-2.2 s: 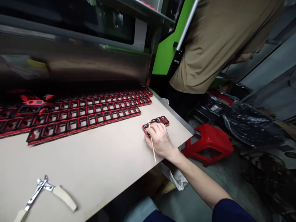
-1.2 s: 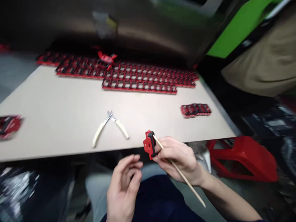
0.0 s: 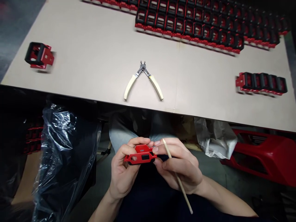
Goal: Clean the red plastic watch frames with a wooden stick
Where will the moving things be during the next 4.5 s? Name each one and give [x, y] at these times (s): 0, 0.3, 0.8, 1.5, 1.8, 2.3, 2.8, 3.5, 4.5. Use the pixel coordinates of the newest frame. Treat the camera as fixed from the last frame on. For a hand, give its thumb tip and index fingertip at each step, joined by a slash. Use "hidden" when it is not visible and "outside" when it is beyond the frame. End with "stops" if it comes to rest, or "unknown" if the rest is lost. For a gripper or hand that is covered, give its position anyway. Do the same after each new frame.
wooden stick: [178, 176] [177, 173] [175, 170] [183, 165] [186, 152] [181, 156] [182, 158] [182, 160] [185, 152]
red and black watch frame: [141, 156] [143, 154] [144, 153] [144, 148] [145, 147] [143, 148] [141, 146] [143, 145] [146, 153]
left hand: [144, 157]/[139, 161] [140, 157]/[139, 155] [139, 159]/[133, 142] [145, 157]/[138, 138] [149, 156]/[139, 138] [146, 153]/[138, 137] [128, 146]/[135, 135] [133, 147]/[136, 135] [123, 147]/[140, 142]
right hand: [158, 159]/[159, 173] [160, 158]/[160, 171] [160, 157]/[161, 170] [157, 151]/[165, 156] [155, 146]/[165, 141] [153, 153]/[162, 143] [149, 155]/[161, 143] [151, 155]/[162, 149] [156, 144]/[163, 142]

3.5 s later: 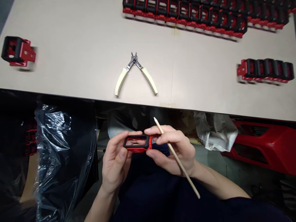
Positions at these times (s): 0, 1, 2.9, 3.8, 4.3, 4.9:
wooden stick: [177, 158] [180, 149] [285, 121] [174, 174] [181, 179] [194, 179]
red and black watch frame: [138, 143] [141, 151] [238, 70] stops
red and black watch frame: [241, 26] [241, 26] [219, 81] [132, 153] [122, 148] [120, 150]
left hand: [125, 146]/[128, 133] [114, 147]/[134, 140] [170, 116]/[163, 104] [133, 156]/[126, 142] [128, 152]/[116, 134] [122, 152]/[111, 132]
right hand: [145, 153]/[155, 147] [148, 143]/[157, 139] [230, 97]/[247, 94] [147, 159]/[152, 167] [151, 160]/[137, 159] [142, 167]/[134, 166]

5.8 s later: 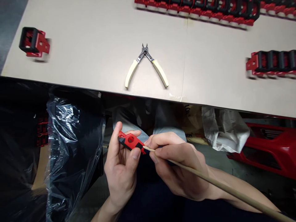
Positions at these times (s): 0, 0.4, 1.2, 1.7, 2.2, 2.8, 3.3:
wooden stick: [217, 184] [212, 183] [202, 180] [205, 180] [181, 172] [184, 155] [191, 149]
red and black watch frame: [132, 142] [133, 142] [132, 139] [133, 139] [135, 140] [142, 139] [144, 141]
left hand: [138, 144]/[120, 124] [137, 144]/[122, 123] [138, 142]/[122, 122] [136, 140]/[124, 121] [139, 142]/[124, 123] [142, 144]/[135, 128] [148, 147]/[138, 133]
right hand: [152, 160]/[153, 159] [151, 159]/[153, 159] [148, 159]/[152, 159] [149, 162]/[150, 159] [155, 148]/[148, 140] [155, 143]/[158, 137] [157, 146]/[160, 129]

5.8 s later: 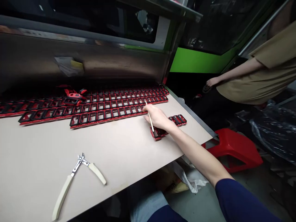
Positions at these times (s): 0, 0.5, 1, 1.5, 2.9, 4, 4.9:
wooden stick: [150, 118] [158, 209] outside outside outside outside outside
red and black watch frame: [145, 109] [129, 174] outside outside outside outside outside
right hand: [144, 115]/[142, 113] [133, 190]/[133, 197] outside outside outside outside outside

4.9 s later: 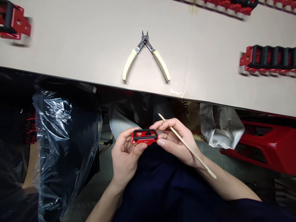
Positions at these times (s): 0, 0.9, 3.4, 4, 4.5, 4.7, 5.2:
wooden stick: [187, 146] [193, 140] [241, 111] [191, 155] [188, 161] [177, 171] [231, 169]
red and black watch frame: [145, 136] [150, 138] [267, 52] stops
red and black watch frame: [250, 4] [250, 4] [224, 60] [150, 140] [149, 139] [142, 137] [134, 139]
left hand: [147, 141]/[137, 129] [136, 136]/[143, 132] [169, 128]/[161, 117] [147, 144]/[147, 137] [146, 141]/[141, 130] [143, 139]/[133, 124] [139, 141]/[122, 128]
right hand: [156, 142]/[161, 131] [162, 130]/[161, 130] [220, 75]/[212, 82] [165, 139]/[169, 144] [161, 146]/[164, 151] [160, 150]/[154, 143] [158, 152]/[156, 149]

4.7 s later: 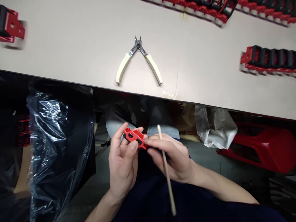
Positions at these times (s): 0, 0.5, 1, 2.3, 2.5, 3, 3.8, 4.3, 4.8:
wooden stick: [166, 170] [212, 165] [209, 163] [202, 164] [201, 162] [202, 164] [166, 147] [175, 139] [175, 144]
red and black watch frame: [135, 138] [127, 139] [126, 139] [128, 134] [127, 133] [129, 133] [135, 130] [139, 133] [141, 133]
left hand: [136, 139]/[127, 125] [131, 141]/[115, 129] [134, 142]/[115, 132] [134, 138]/[119, 125] [133, 138]/[119, 125] [135, 139]/[121, 126] [136, 137]/[128, 128] [142, 142]/[131, 130] [134, 137]/[130, 125]
right hand: [153, 150]/[145, 143] [150, 151]/[145, 148] [146, 149]/[145, 149] [148, 146]/[143, 148] [150, 147]/[143, 149] [146, 145]/[142, 146] [149, 137]/[147, 133] [151, 138]/[151, 127] [149, 140]/[151, 132]

